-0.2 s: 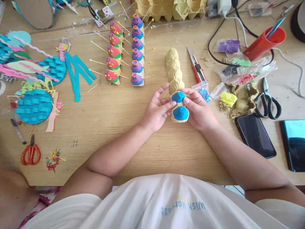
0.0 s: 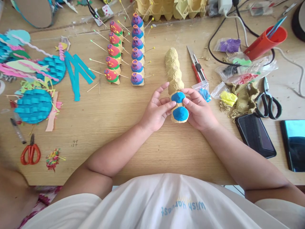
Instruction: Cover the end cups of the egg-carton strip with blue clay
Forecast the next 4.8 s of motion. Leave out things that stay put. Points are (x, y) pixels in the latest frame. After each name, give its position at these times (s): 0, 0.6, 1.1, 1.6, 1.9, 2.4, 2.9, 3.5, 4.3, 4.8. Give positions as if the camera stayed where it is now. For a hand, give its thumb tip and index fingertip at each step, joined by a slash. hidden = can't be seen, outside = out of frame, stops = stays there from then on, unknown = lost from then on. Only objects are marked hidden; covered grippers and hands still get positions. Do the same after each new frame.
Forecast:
left hand: (177, 101)/(167, 81) (177, 100)/(167, 79) (176, 101)/(166, 79) (177, 100)/(166, 80) (179, 101)/(169, 95) (175, 99)/(168, 91) (175, 98)/(168, 89) (174, 97)/(168, 87) (175, 100)/(167, 87) (177, 101)/(170, 90)

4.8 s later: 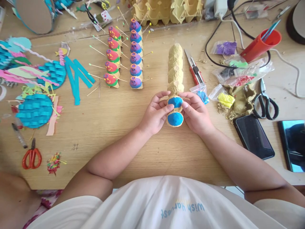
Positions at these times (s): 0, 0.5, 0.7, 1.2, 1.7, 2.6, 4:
egg-carton strip with blue clay cups: (176, 86) (178, 73) (178, 69) (175, 82) (176, 85) (171, 83) (171, 83)
small plastic bag of blue clay: (201, 95) (201, 95) (201, 95) (201, 95) (201, 95) (201, 95) (182, 105)
left hand: (175, 104)/(168, 93) (176, 106)/(170, 99) (175, 105)/(170, 100) (167, 95)/(170, 95) (171, 104)/(170, 91) (166, 108)/(168, 95) (171, 104)/(172, 100)
right hand: (181, 102)/(178, 95) (176, 106)/(177, 100) (174, 108)/(175, 102) (178, 102)/(175, 96) (186, 99)/(179, 94) (187, 100)/(181, 95) (183, 108)/(177, 99)

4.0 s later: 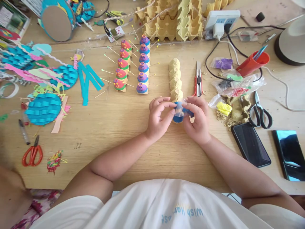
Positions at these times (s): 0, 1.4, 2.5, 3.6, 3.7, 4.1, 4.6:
left hand: (174, 109)/(175, 106) (177, 114)/(177, 114) (178, 113)/(176, 111) (171, 107)/(172, 109) (171, 108)/(172, 108) (176, 111)/(174, 106) (178, 113)/(177, 106)
right hand: (184, 114)/(179, 105) (178, 118)/(181, 117) (182, 114)/(181, 116) (177, 118)/(181, 107) (178, 116)/(182, 102) (181, 111)/(182, 104) (182, 112)/(182, 108)

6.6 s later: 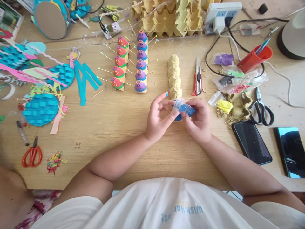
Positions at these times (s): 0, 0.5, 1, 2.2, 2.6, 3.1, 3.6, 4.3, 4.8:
egg-carton strip with blue clay cups: (175, 88) (175, 88) (175, 88) (175, 88) (175, 88) (175, 88) (181, 90) (176, 92) (174, 94)
small plastic bag of blue clay: (184, 109) (187, 111) (202, 101) stops
small pinch of blue clay: (167, 95) (170, 97) (171, 100) (183, 108) (182, 110) (171, 104) (172, 104) (172, 104) (173, 106)
left hand: (177, 113)/(167, 93) (178, 114)/(169, 96) (156, 102)/(170, 100) (161, 109)/(183, 109) (176, 115)/(183, 112) (170, 103)/(170, 104) (170, 104)/(171, 105) (170, 104)/(173, 104) (174, 107)/(172, 107)
right hand: (181, 113)/(185, 104) (183, 110)/(184, 110) (197, 100)/(200, 86) (185, 110)/(180, 106) (183, 111)/(179, 108) (186, 105)/(183, 97) (182, 106)/(180, 100) (185, 104)/(187, 98) (183, 107)/(182, 101)

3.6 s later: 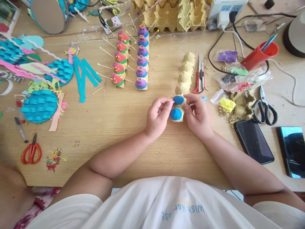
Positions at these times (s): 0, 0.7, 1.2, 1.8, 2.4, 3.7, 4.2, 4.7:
egg-carton strip with blue clay cups: (183, 87) (178, 89) (176, 91) (175, 92) (181, 84) (177, 91) stops
left hand: (172, 102)/(172, 102) (171, 102)/(175, 101) (176, 105)/(173, 104) (179, 108)/(171, 101) (173, 101)/(168, 96) (178, 103)/(168, 97) (178, 103)/(169, 96) (180, 104)/(170, 95)
right hand: (184, 104)/(181, 97) (188, 102)/(189, 95) (186, 105)/(184, 99) (185, 106)/(183, 100) (189, 102)/(189, 98) (182, 105)/(180, 99) stops

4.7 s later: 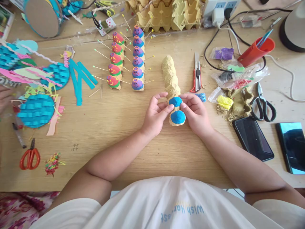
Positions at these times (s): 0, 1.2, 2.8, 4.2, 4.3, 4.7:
thin blue sculpting tool: (264, 38) (264, 38) (285, 25) (195, 85) (191, 95) (186, 104)
left hand: (176, 104)/(166, 95) (177, 105)/(169, 96) (171, 98)/(168, 94) (171, 96)/(167, 93) stops
right hand: (179, 103)/(179, 98) (176, 108)/(179, 101) (274, 26)/(277, 25) (191, 90)/(191, 91) (188, 93)/(187, 95) (173, 106)/(182, 107)

